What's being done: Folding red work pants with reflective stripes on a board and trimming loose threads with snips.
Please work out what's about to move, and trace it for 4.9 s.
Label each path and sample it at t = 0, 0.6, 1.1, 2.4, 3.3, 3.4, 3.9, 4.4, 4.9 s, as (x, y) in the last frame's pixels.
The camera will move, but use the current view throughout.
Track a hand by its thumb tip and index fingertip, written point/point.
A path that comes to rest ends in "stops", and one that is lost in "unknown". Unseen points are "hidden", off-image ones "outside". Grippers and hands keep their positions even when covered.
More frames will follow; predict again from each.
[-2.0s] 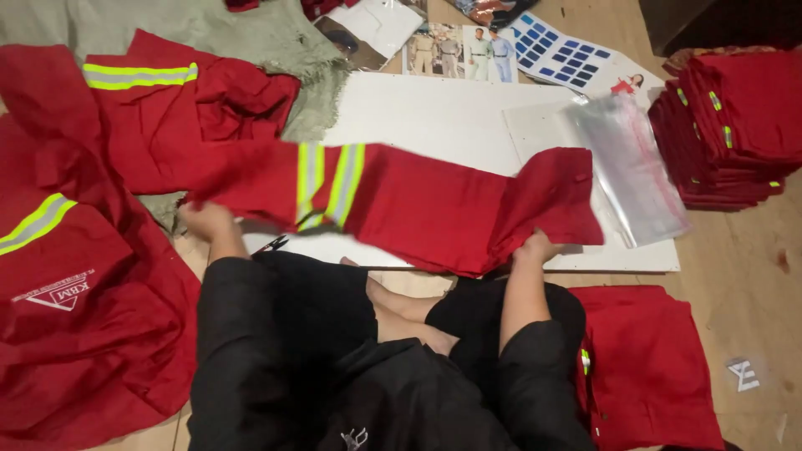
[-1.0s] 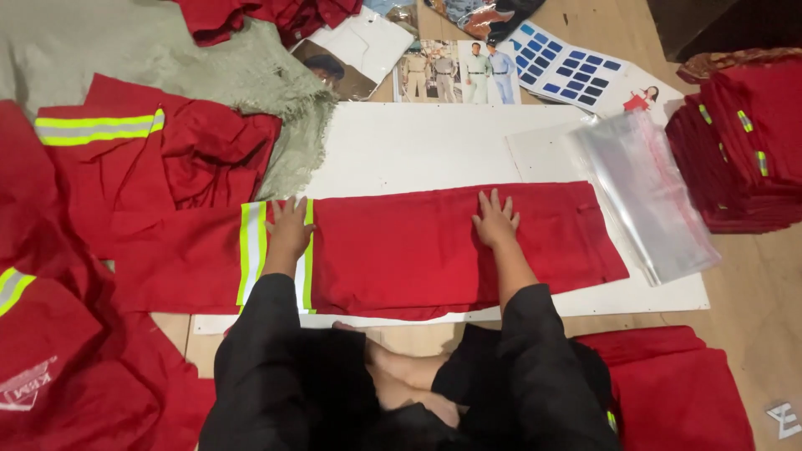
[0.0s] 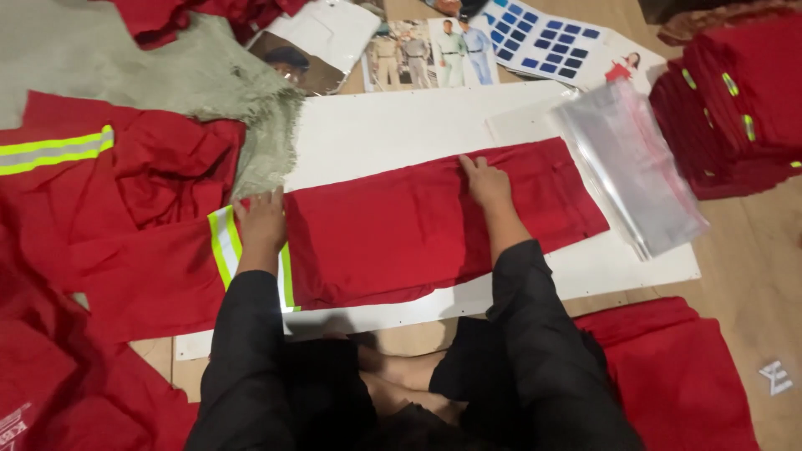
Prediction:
red work pants with reflective stripes: (353, 238) (353, 247) (358, 249) (369, 274) (376, 274) (377, 274) (374, 267) stops
left hand: (278, 210)/(281, 192) (287, 229)/(280, 211) (287, 232)/(288, 216) (366, 331)/(355, 310) (464, 320)/(455, 282) (462, 321)/(465, 290) (459, 307)/(451, 314) (483, 275)/(477, 280) (479, 281)/(474, 287)
right hand: (477, 175)/(466, 165) (503, 223)/(506, 224) (520, 322)/(516, 313) (554, 282)/(562, 280) (548, 270)/(562, 252) (547, 271)/(561, 253) (576, 263)/(591, 250) (591, 243)/(597, 247) (575, 244)/(588, 242)

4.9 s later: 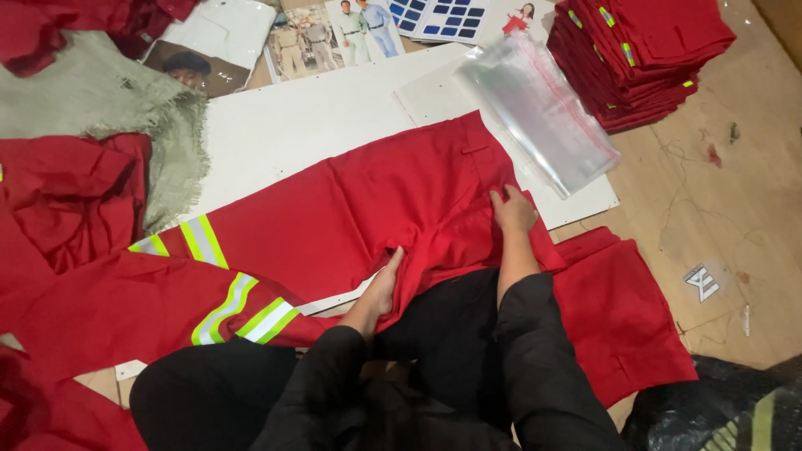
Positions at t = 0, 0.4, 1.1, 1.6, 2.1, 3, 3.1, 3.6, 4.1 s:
red work pants with reflective stripes: (296, 253) (292, 250) (297, 244) (303, 248) (281, 244) (251, 277) stops
left hand: (400, 243)/(404, 252) (396, 234)/(408, 240) (391, 239)/(394, 238) (384, 224)/(390, 213) (349, 278)/(335, 273) (375, 280)/(368, 233) (373, 281)/(368, 238) (377, 287)/(368, 235) (366, 275)/(367, 244)
right hand: (491, 190)/(504, 187) (481, 194)/(498, 190) (500, 194)/(511, 198) (523, 192)/(533, 198) (462, 209)/(480, 197) (383, 279)/(380, 249) (383, 284)/(381, 248) (380, 300)/(383, 251) (382, 294)/(393, 250)

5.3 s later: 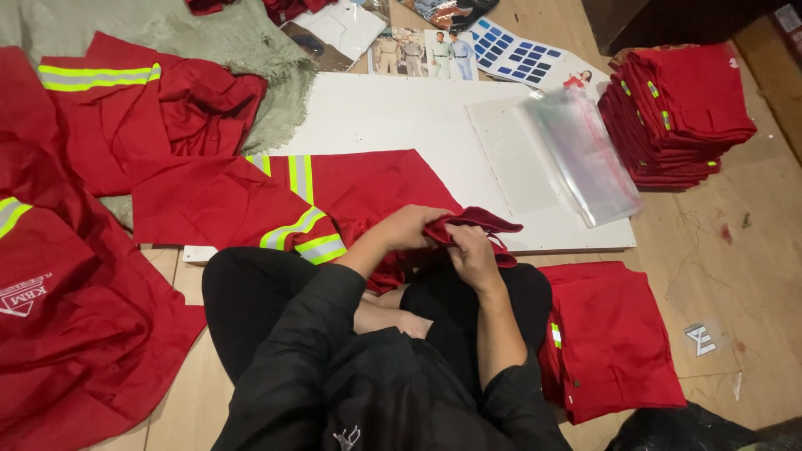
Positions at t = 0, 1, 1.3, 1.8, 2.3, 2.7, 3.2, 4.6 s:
red work pants with reflective stripes: (348, 200) (370, 210) (374, 211) (373, 209) (382, 214) (396, 232) (392, 224) (395, 220)
left hand: (440, 252)/(451, 215) (420, 239)/(405, 247) (423, 257)/(405, 268) (422, 214)/(405, 209) (407, 259)/(404, 254) (402, 214)/(397, 209) (443, 267)/(419, 272) (321, 240)/(309, 230)
right hand: (447, 242)/(441, 227) (581, 202)/(589, 198) (591, 204)/(601, 198) (591, 195)/(603, 190) (604, 202)/(616, 194) (611, 233)/(624, 225) (615, 239)/(627, 232) (623, 246)/(629, 237)

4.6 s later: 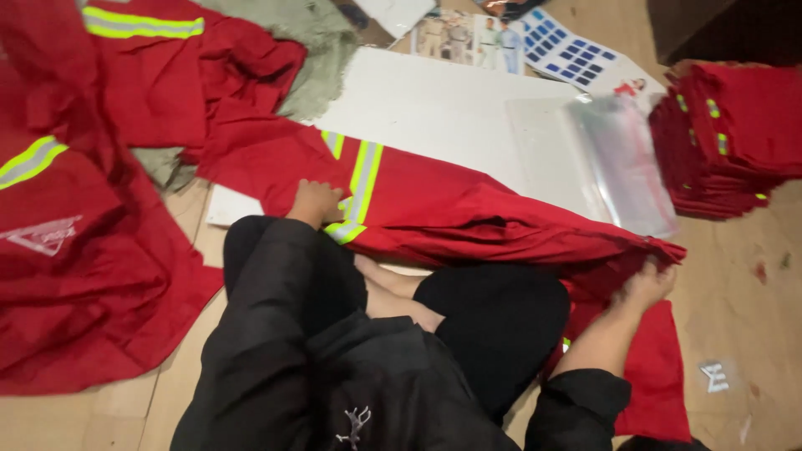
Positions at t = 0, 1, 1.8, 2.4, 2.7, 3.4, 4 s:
red work pants with reflective stripes: (420, 204) (403, 210) (404, 206) (408, 212) (403, 214) (399, 215) (403, 220)
left hand: (343, 214)/(333, 203) (286, 168)/(286, 152) (373, 196)/(377, 197) (370, 171)/(368, 173) (363, 224)/(347, 213) (354, 239)/(335, 234) (240, 181)/(239, 184)
right hand: (651, 260)/(659, 252) (645, 251)/(665, 237) (634, 264)/(642, 254) (636, 275)/(644, 266) (643, 279)/(651, 271) (476, 239)/(478, 229) (523, 234)/(533, 240)

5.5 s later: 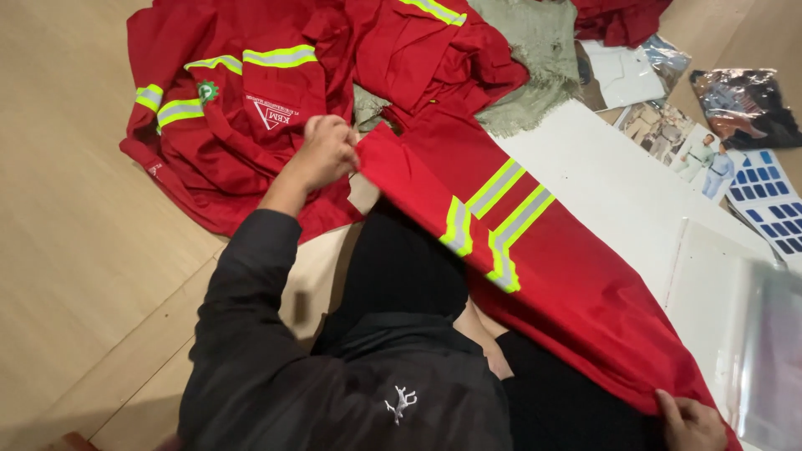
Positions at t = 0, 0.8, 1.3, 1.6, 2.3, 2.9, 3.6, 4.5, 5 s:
red work pants with reflective stripes: (551, 263) (549, 275) (559, 275) (560, 263) (520, 275) (544, 294) (549, 297) (498, 276) (529, 276)
left hand: (353, 169)/(354, 166) (521, 255)/(528, 247) (538, 294)/(555, 265) (514, 186)/(519, 182) (390, 141)/(387, 141) (372, 232)/(372, 212) (376, 166)/(381, 161) unknown
right hand: (662, 394)/(673, 409) (582, 312)/(580, 309) (605, 297)/(605, 299) (657, 312)/(658, 310) (634, 319)/(642, 318) (723, 428)/(731, 422) (717, 437)/(744, 414) (718, 442)/(734, 447) outside

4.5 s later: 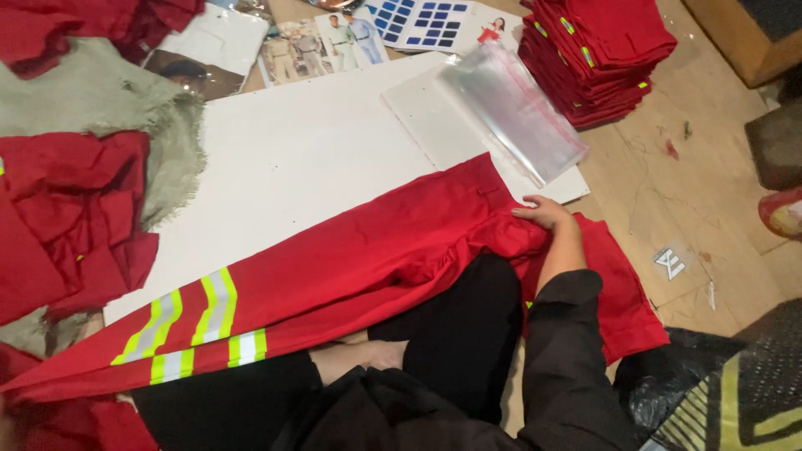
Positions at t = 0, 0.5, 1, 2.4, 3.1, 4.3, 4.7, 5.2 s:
red work pants with reflective stripes: (307, 286) (317, 265) (310, 214) (326, 254) (319, 264) (313, 247) (319, 245) (304, 244)
right hand: (512, 211)/(523, 198) (541, 130)/(548, 120) (568, 168)/(571, 161) (551, 147)/(551, 153) (508, 139)/(519, 148) (443, 259)/(437, 249) (429, 269)/(421, 255) (419, 268)/(412, 254)

